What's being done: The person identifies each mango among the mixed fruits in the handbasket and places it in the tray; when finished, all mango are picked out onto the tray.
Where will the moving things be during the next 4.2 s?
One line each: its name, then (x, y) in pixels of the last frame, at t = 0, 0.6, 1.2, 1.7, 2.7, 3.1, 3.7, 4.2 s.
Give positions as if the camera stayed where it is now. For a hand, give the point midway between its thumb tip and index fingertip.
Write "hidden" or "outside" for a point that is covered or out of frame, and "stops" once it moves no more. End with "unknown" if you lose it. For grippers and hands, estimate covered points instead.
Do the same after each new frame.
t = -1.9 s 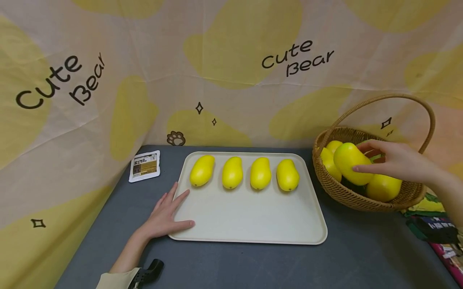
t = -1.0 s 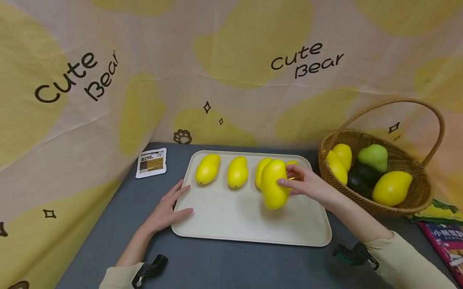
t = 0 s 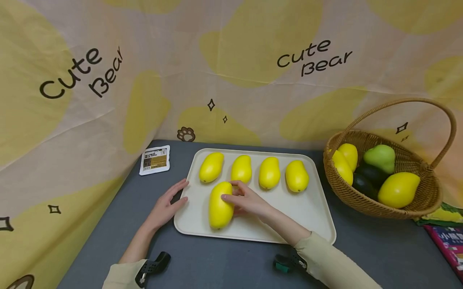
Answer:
yellow mango: (221, 205) (204, 207) (201, 210) stops
right hand: (222, 191) (206, 194) (203, 197) (203, 197) (218, 196) (259, 190) (325, 168) (337, 158)

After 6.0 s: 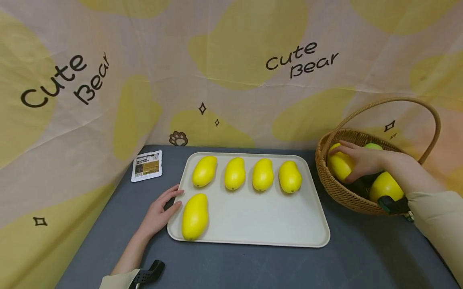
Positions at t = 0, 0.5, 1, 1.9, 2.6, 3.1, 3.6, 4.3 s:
yellow mango: (342, 165) (348, 161) (349, 158) (256, 199) (233, 214) (230, 218) stops
right hand: (335, 169) (343, 157) (350, 156) (255, 197) (229, 211) (225, 217) (225, 218) (236, 209)

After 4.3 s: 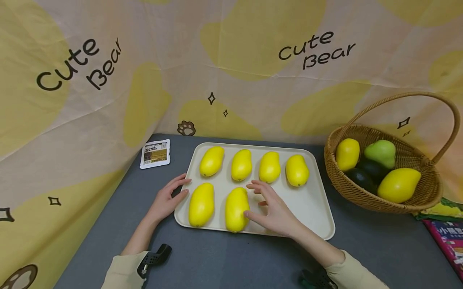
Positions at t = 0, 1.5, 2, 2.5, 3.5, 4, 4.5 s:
yellow mango: (399, 185) hidden hidden (391, 184) (362, 160) (327, 175) (299, 195)

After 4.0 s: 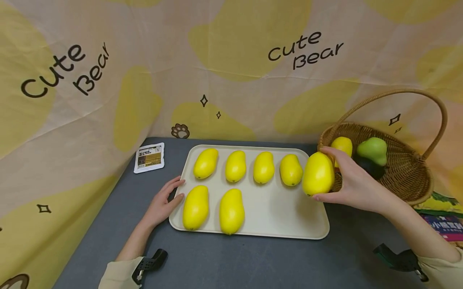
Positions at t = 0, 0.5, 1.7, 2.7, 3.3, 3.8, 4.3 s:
yellow mango: (318, 174) (292, 196) (266, 213) stops
right hand: (315, 174) (288, 194) (259, 212) (293, 182) (339, 139) (337, 145) (344, 155)

